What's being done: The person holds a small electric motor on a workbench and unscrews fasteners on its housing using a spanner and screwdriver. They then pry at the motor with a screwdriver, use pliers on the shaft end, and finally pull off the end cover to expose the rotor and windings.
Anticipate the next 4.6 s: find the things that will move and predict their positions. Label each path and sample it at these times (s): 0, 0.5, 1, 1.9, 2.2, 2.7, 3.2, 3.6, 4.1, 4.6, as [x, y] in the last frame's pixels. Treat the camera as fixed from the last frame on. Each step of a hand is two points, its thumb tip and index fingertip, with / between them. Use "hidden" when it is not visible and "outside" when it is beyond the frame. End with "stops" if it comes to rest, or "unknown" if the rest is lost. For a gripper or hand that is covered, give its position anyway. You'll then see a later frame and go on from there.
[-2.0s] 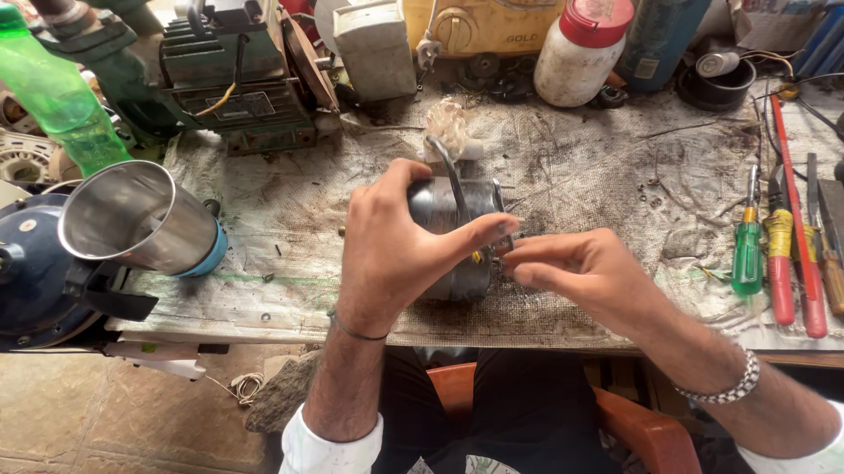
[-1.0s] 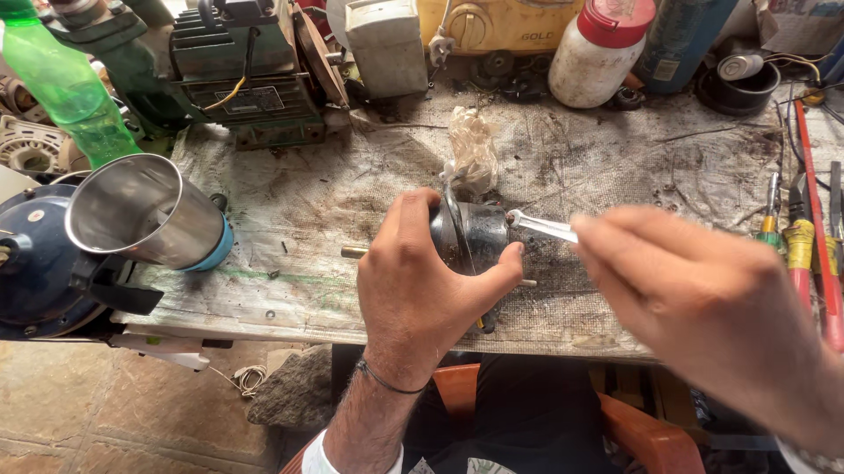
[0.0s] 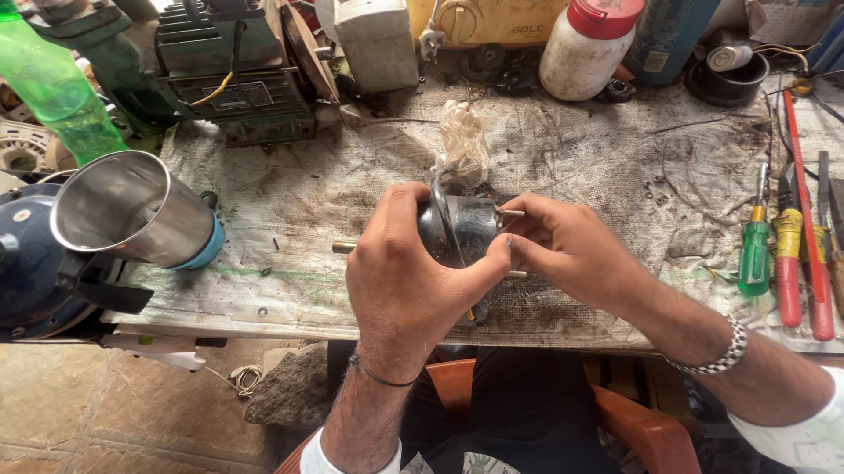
right hand: [506, 241]/[499, 230] [506, 222]/[510, 212] [508, 224]/[510, 205] [513, 219]/[513, 215] [514, 221]/[512, 211] [510, 227]/[515, 209] [516, 226]/[521, 204] [512, 221]/[517, 209] [507, 228]/[512, 205] [513, 225]/[516, 214]

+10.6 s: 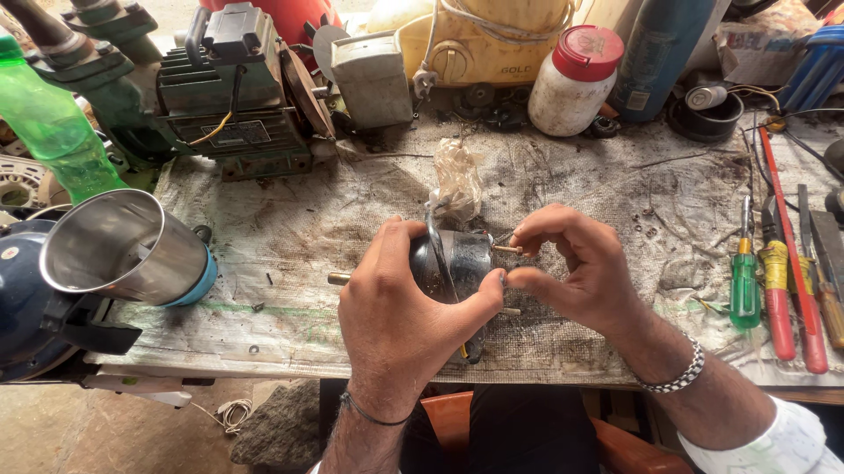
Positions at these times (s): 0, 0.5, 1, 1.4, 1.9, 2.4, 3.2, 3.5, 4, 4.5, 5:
black electric motor: [450, 274] [450, 274] [451, 275] [451, 275] [449, 276] [446, 274] [446, 280] [446, 283] [435, 285] [432, 267] [434, 269]
red and yellow handled pliers: [782, 263] [782, 263] [782, 263] [782, 263] [782, 263] [782, 263] [782, 263] [782, 263] [782, 263] [772, 262] [814, 248]
long brass bolt: [506, 249] [503, 248] [507, 250] [505, 249] [503, 249] [503, 246] [504, 245] [503, 244] [496, 244] [484, 217] [485, 218]
left hand: [494, 274]/[431, 240] [492, 274]/[432, 239] [495, 272]/[432, 238] [493, 273]/[434, 239] [490, 275]/[429, 241] [489, 271]/[429, 239] [488, 266]/[425, 232] [490, 266]/[421, 219] [493, 353]/[455, 261] [480, 295]/[437, 238] [485, 301]/[439, 242]
right hand: [513, 270]/[517, 245] [514, 261]/[521, 253] [504, 262]/[505, 243] [496, 256]/[499, 241] [493, 255]/[500, 243] [521, 248]/[526, 242] [494, 317]/[489, 280] [503, 318]/[496, 273] [740, 268]/[770, 257] [744, 312]/[778, 286] [822, 297]/[821, 284]

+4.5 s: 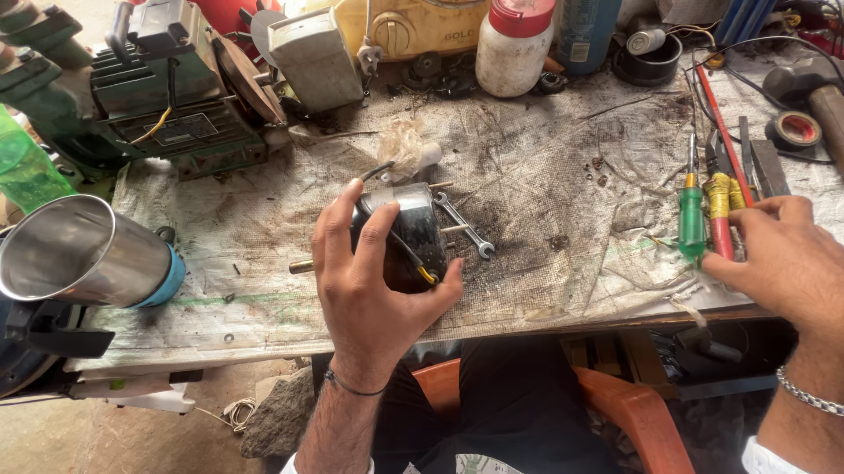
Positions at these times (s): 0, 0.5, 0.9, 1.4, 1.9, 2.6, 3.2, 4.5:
red and yellow handled pliers: [724, 195] [763, 178] [759, 138] [549, 178] [502, 245] [535, 252] [474, 252] [489, 255]
long brass bolt: [455, 229] [458, 229] [457, 228] [457, 214] [457, 197] [459, 199] [454, 200] [336, 232]
long brass bolt: [442, 184] [443, 185] [442, 185] [445, 177] [446, 168] [448, 168] [444, 169] [440, 172]
left hand: [448, 261]/[398, 210] [454, 266]/[401, 214] [453, 263]/[400, 213] [460, 271]/[398, 205] [453, 252]/[390, 194] [454, 252]/[391, 197] [453, 253]/[387, 194] [449, 260]/[312, 209]
right hand: [711, 249]/[740, 221] [781, 225]/[780, 213] [777, 207]/[780, 197] [600, 288]/[581, 255] [505, 324]/[499, 271] [515, 304]/[524, 259] [490, 314]/[473, 270] [483, 323]/[472, 278]

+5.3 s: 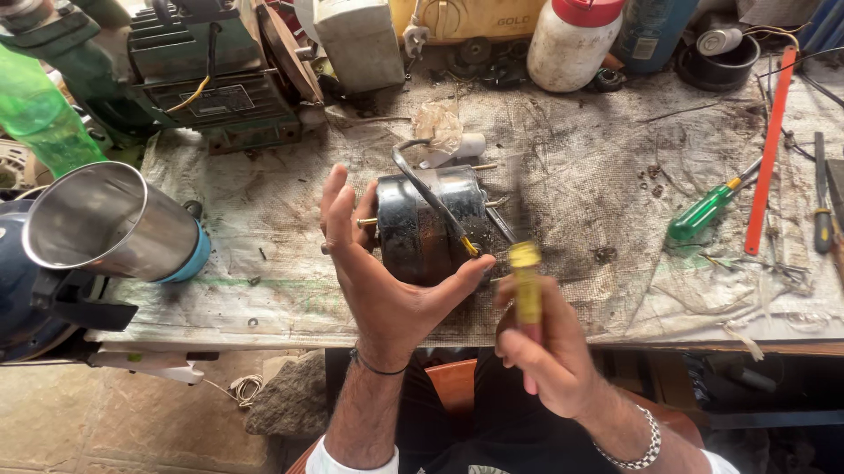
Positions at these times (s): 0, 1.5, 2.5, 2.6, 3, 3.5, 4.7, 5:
black electric motor: [430, 226] [435, 237] [436, 239] [436, 239] [436, 239] [436, 239] [447, 252] [445, 252]
red and yellow handled pliers: [525, 270] [555, 255] [549, 259] [530, 257] [558, 244] [563, 244] [565, 233] [537, 238]
long brass bolt: [368, 221] [374, 224] [350, 232] [350, 227] [271, 209] [332, 209] hidden hidden
long brass bolt: [484, 166] [487, 171] [489, 172] [489, 172] [489, 172] [489, 172] [378, 205] [373, 205]
left hand: [485, 260]/[354, 194] [352, 219]/[373, 231] [307, 227]/[343, 234] [307, 222]/[338, 226] [213, 209]/[247, 221] [312, 243]/[303, 241] [467, 258]/[367, 165] [433, 232]/[372, 176]
right hand: [516, 334]/[506, 294] [518, 322]/[513, 275] [521, 324]/[517, 288] [519, 327]/[512, 290] [537, 306]/[535, 273] [543, 301]/[540, 269] [550, 308]/[543, 262] [536, 315]/[526, 278]

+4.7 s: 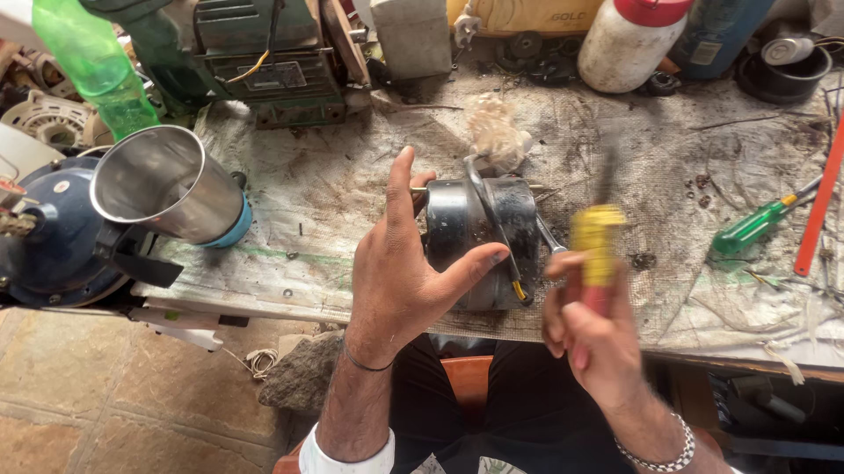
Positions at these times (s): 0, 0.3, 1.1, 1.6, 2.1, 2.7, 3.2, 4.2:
red and yellow handled pliers: [599, 237] [569, 240] [569, 238] [554, 237] [555, 244] [555, 239] [554, 241] [564, 237]
long brass bolt: [419, 190] [415, 190] [413, 187] [415, 188] [415, 191] [414, 192] [413, 191] [329, 194]
left hand: [500, 252]/[408, 151] [469, 222]/[411, 162] [392, 172]/[407, 186] [399, 174]/[416, 187] [400, 182]/[415, 206] [393, 183]/[405, 209] [391, 188]/[404, 198] [318, 213]/[320, 227]
right hand: [575, 311]/[573, 264] [561, 317]/[554, 279] [559, 318]/[552, 284] [552, 315]/[539, 280] [540, 324]/[542, 252] [543, 317]/[534, 260] [545, 319]/[534, 264] [553, 314]/[548, 248]

